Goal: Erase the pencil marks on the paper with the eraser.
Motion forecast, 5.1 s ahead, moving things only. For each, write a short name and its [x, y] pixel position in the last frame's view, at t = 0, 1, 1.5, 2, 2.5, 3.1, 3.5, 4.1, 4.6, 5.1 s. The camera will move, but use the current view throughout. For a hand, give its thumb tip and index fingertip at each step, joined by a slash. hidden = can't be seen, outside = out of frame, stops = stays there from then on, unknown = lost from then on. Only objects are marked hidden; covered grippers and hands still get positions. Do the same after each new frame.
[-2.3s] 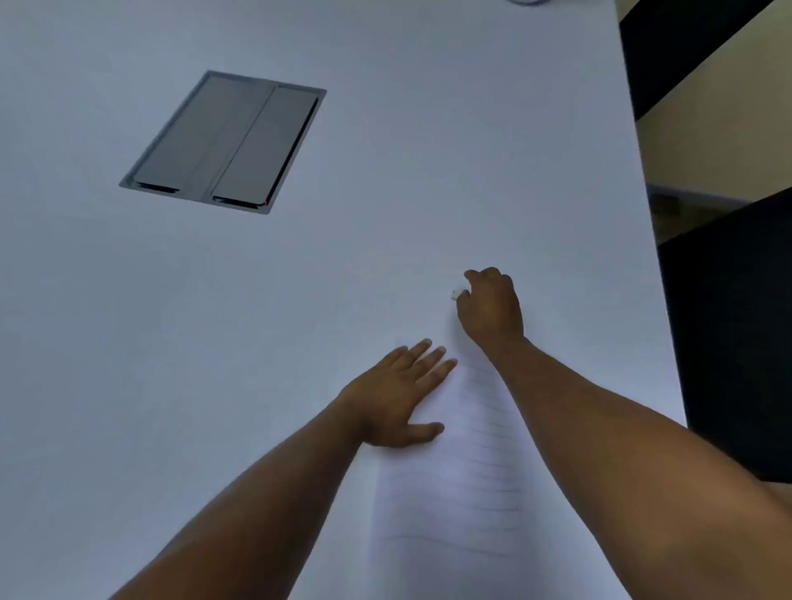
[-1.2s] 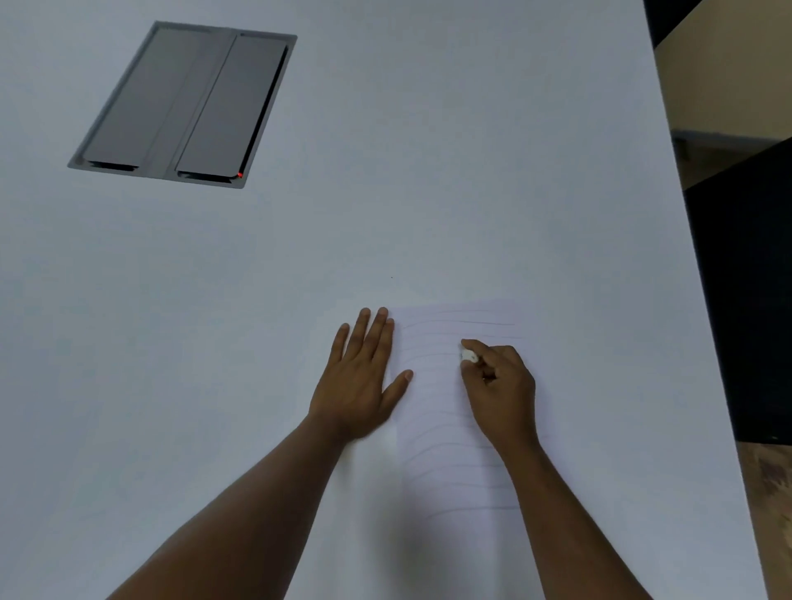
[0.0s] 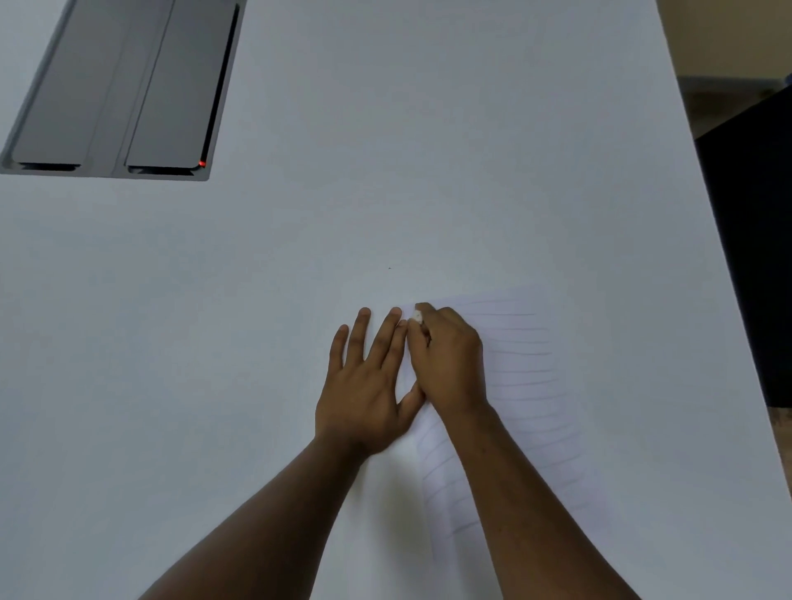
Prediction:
small white eraser: [417, 317] [473, 304] [429, 324] [444, 302] [409, 313] [419, 308] [408, 313] [441, 299] [410, 313] [505, 296]
right hand: [416, 315]/[420, 300] [477, 304]/[478, 301] [428, 323]/[428, 326] [445, 307]/[446, 317] [410, 314]/[414, 311] [426, 311]/[427, 312] [408, 316]/[409, 310] [446, 300]/[445, 313] [416, 310]/[416, 318] [507, 303]/[506, 320]

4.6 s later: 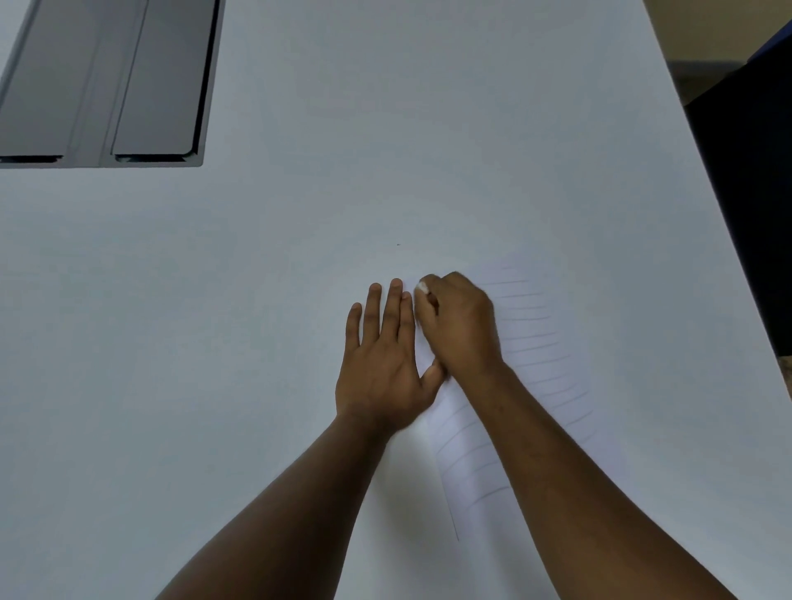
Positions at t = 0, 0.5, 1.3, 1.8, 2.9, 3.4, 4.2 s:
small white eraser: [423, 287] [516, 265] [509, 271] [483, 312] [454, 300] [423, 315] [504, 299]
sheet of paper with pencil lines: [507, 381] [507, 381] [507, 381] [507, 381] [507, 381] [507, 381] [484, 403]
right hand: [430, 284]/[429, 293] [519, 272]/[519, 289] [517, 276]/[517, 291] [477, 314]/[473, 303] [452, 298]/[453, 298] [423, 317]/[424, 313] [502, 300]/[505, 290]

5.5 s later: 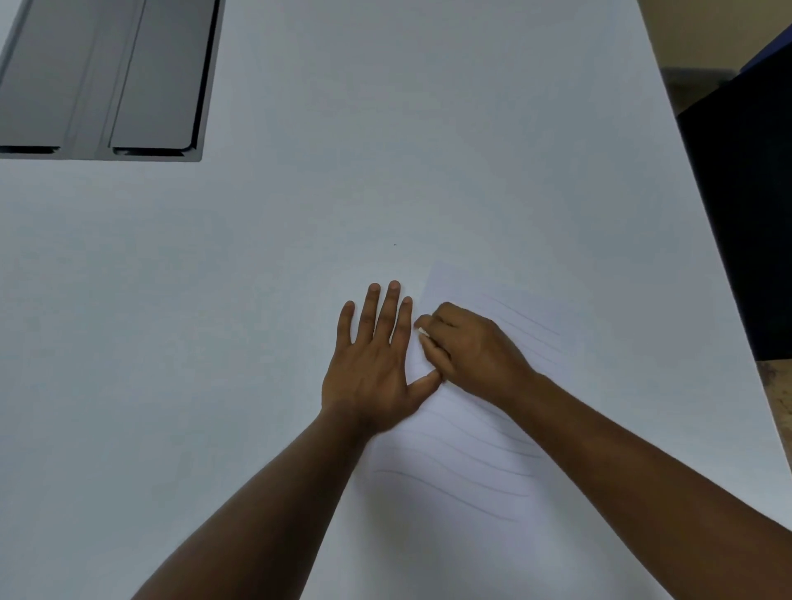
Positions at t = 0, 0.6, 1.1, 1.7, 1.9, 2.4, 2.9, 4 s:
small white eraser: [421, 332] [430, 317] [437, 317] [458, 282] [426, 306] [453, 293] [478, 288] [453, 320]
right hand: [426, 333]/[419, 326] [438, 319]/[436, 308] [448, 319]/[444, 309] [466, 282]/[465, 282] [431, 303]/[427, 300] [455, 290]/[450, 285] [484, 284]/[479, 285] [455, 316]/[449, 317]

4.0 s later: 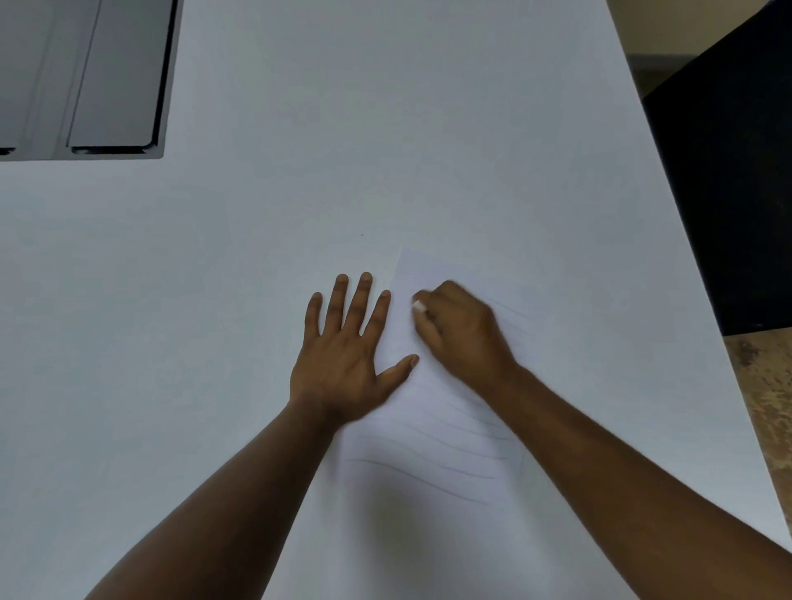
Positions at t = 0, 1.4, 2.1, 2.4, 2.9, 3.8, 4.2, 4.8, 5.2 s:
small white eraser: [420, 306] [399, 288] [407, 253] [439, 323] [448, 336] [450, 325] [425, 346] [444, 347] [450, 340]
sheet of paper with pencil lines: [438, 381] [438, 381] [438, 381] [438, 381] [453, 389] stops
left hand: [409, 352]/[381, 289] [411, 352]/[379, 288] [411, 350]/[366, 283] [402, 343]/[365, 283] [433, 368]/[407, 310] [440, 373]/[410, 311] stops
right hand: [421, 302]/[416, 303] [407, 286]/[407, 286] [415, 251]/[418, 260] [436, 321]/[432, 330] [444, 338]/[442, 327] [457, 323]/[458, 321] [427, 348]/[424, 337] [452, 347]/[450, 348] [452, 339]/[449, 334]

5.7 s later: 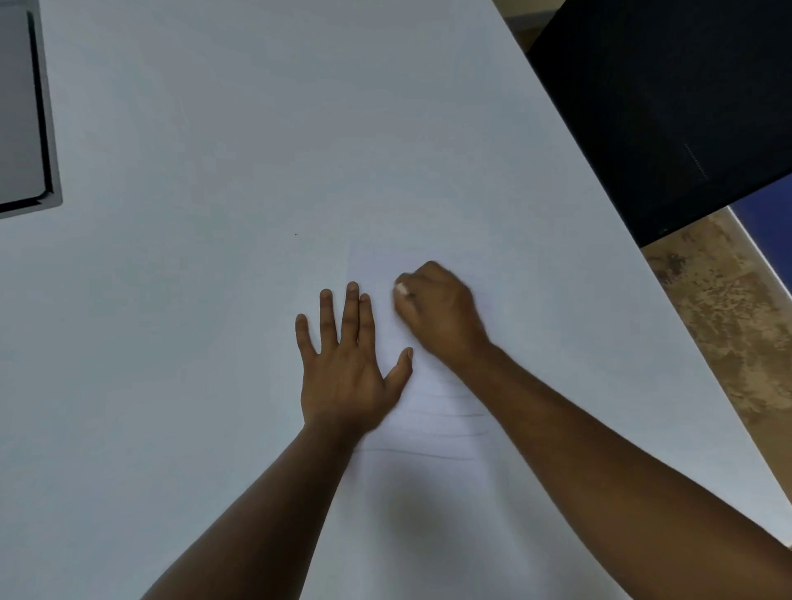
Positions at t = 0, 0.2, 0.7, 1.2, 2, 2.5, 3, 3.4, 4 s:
small white eraser: [402, 288] [415, 272] [415, 264] [402, 274] [384, 235] [413, 285] [370, 275] [402, 227] [444, 282]
right hand: [404, 284]/[405, 293] [424, 273]/[423, 278] [425, 267]/[426, 274] [409, 273]/[414, 284] [399, 243]/[402, 253] [419, 286]/[423, 290] [373, 274]/[377, 279] [402, 229]/[416, 254] [439, 285]/[436, 280]

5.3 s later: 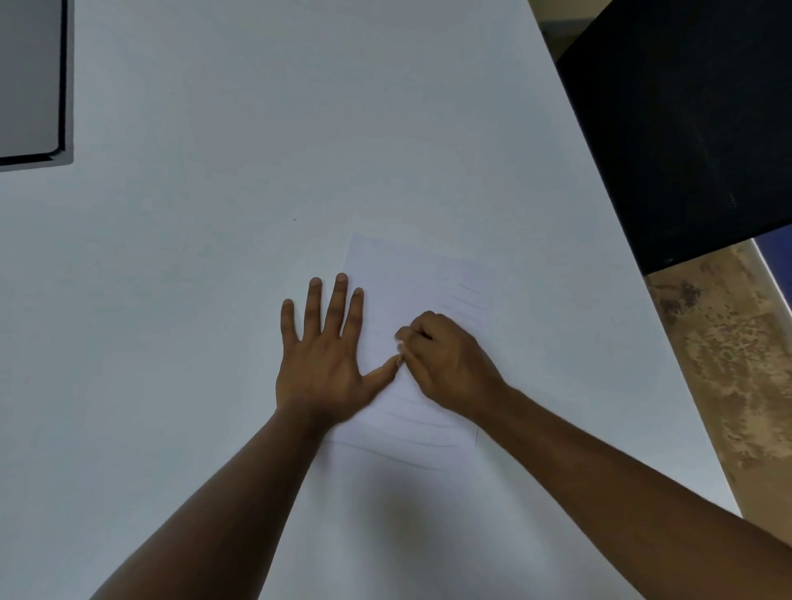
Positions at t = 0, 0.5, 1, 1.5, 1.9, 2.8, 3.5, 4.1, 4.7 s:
small white eraser: [400, 343] [382, 320] [436, 286] [448, 295] [419, 340] [469, 295] [466, 307] [461, 303] hidden
left hand: [396, 351]/[355, 288] [395, 353]/[356, 289] [396, 352]/[355, 287] [394, 352]/[354, 288] [382, 343]/[353, 283] [392, 372]/[347, 326] [391, 374]/[346, 327] [395, 375]/[356, 326] [395, 376]/[356, 329]
right hand: [404, 342]/[405, 343] [386, 314]/[388, 315] [441, 281]/[437, 283] [452, 293]/[448, 301] [418, 340]/[417, 330] [480, 293]/[482, 307] [465, 304]/[474, 323] [469, 297]/[475, 304] [462, 288]/[469, 297]

